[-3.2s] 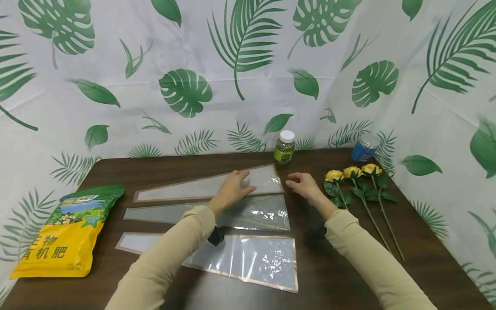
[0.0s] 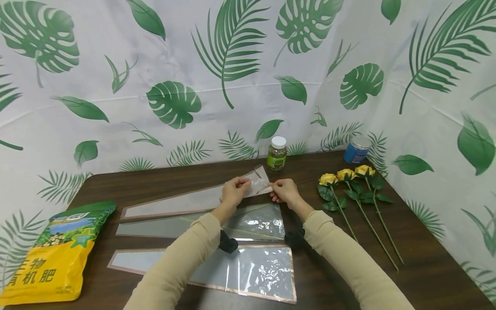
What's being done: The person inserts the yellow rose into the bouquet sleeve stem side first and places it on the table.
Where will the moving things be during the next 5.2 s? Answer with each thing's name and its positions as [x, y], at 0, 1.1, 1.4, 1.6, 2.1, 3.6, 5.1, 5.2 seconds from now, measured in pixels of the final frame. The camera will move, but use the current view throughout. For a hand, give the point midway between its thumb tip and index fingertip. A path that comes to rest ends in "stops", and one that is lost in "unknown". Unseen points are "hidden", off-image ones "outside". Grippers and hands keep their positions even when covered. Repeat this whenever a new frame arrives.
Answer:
yellow rose with leafy stem: [344, 217] [347, 220] [343, 219] [338, 218] [320, 186] [278, 176] [259, 186] [259, 186]
right hand: [272, 187] [349, 211] [345, 217] [338, 215] [322, 185] [281, 174] stops

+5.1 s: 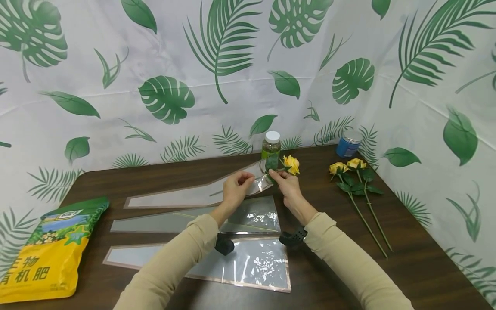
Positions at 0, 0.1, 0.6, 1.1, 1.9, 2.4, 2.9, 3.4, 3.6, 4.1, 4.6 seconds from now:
yellow rose with leafy stem: [253, 180] [253, 180] [252, 179] [250, 180] [233, 185] [230, 185] [220, 186] [217, 188] [215, 189] [211, 192] [212, 192]
left hand: [256, 177] [255, 177] [257, 176] [254, 177] [257, 176] [257, 175] [255, 174] [254, 173] [255, 172] [240, 177] [239, 182]
right hand: [274, 172] [274, 170] [275, 170] [284, 164] [280, 167] [278, 170] [273, 171] [263, 177] [262, 180] [263, 173] [270, 184]

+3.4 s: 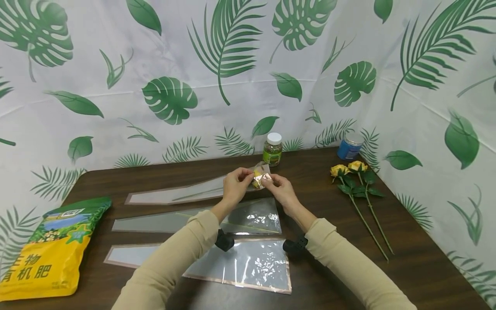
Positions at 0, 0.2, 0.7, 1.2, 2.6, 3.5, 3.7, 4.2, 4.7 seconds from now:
gray-green bouquet sleeve: [189, 220] [189, 220] [189, 220] [189, 220] [189, 220] [204, 221] stops
left hand: [256, 174] [256, 173] [242, 178] [240, 183] [252, 202] [257, 214] [260, 210] [264, 208] [260, 204]
right hand: [265, 178] [263, 181] [264, 174] [271, 185] [292, 200] [275, 213] [272, 213] [270, 208] [274, 205]

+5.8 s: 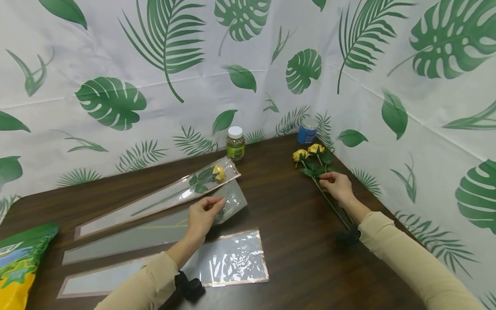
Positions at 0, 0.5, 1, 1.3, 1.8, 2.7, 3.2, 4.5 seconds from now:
gray-green bouquet sleeve: [161, 230] [162, 230] [163, 228] [164, 227] [165, 224] [168, 222] [166, 223] [171, 220]
yellow rose with leafy stem: [321, 189] [315, 188] [288, 173] [282, 160] [268, 164] [241, 187] [240, 186] [227, 196]
left hand: [226, 200] [225, 201] [226, 201] [226, 200] [227, 200] [232, 197] [230, 196] [235, 191]
right hand: [322, 179] [315, 188] [289, 172] [287, 155] [269, 163] [244, 187] [252, 174] [249, 185]

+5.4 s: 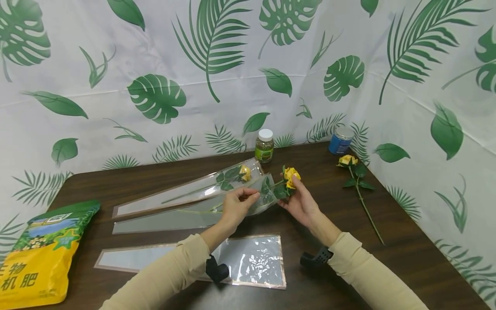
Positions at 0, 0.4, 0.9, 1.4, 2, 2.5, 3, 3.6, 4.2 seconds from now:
yellow rose with leafy stem: [252, 197] [251, 198] [240, 201] [235, 202] [224, 205] [218, 208] stops
left hand: [261, 194] [260, 194] [262, 194] [261, 193] [259, 193] [257, 193] [242, 205] [238, 207] [234, 209]
right hand: [290, 175] [290, 180] [281, 187] [283, 186] [275, 192] [267, 200] [273, 206] [276, 211] [280, 212]

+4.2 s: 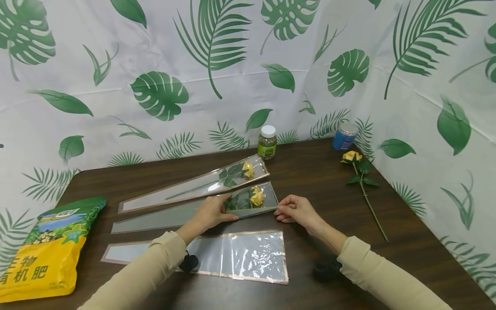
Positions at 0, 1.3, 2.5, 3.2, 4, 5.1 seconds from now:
pale blue bouquet sleeve with copper trim: [202, 254] [203, 236] [209, 242] [209, 237] [214, 234] [212, 233]
yellow rose with leafy stem: [364, 193] [364, 193] [364, 193] [363, 191] [320, 181] [283, 213]
left hand: [237, 205] [265, 238] [262, 225] [263, 228] [265, 228] [270, 223]
right hand: [282, 208] [280, 242] [284, 229] [364, 191] [322, 177] [282, 212]

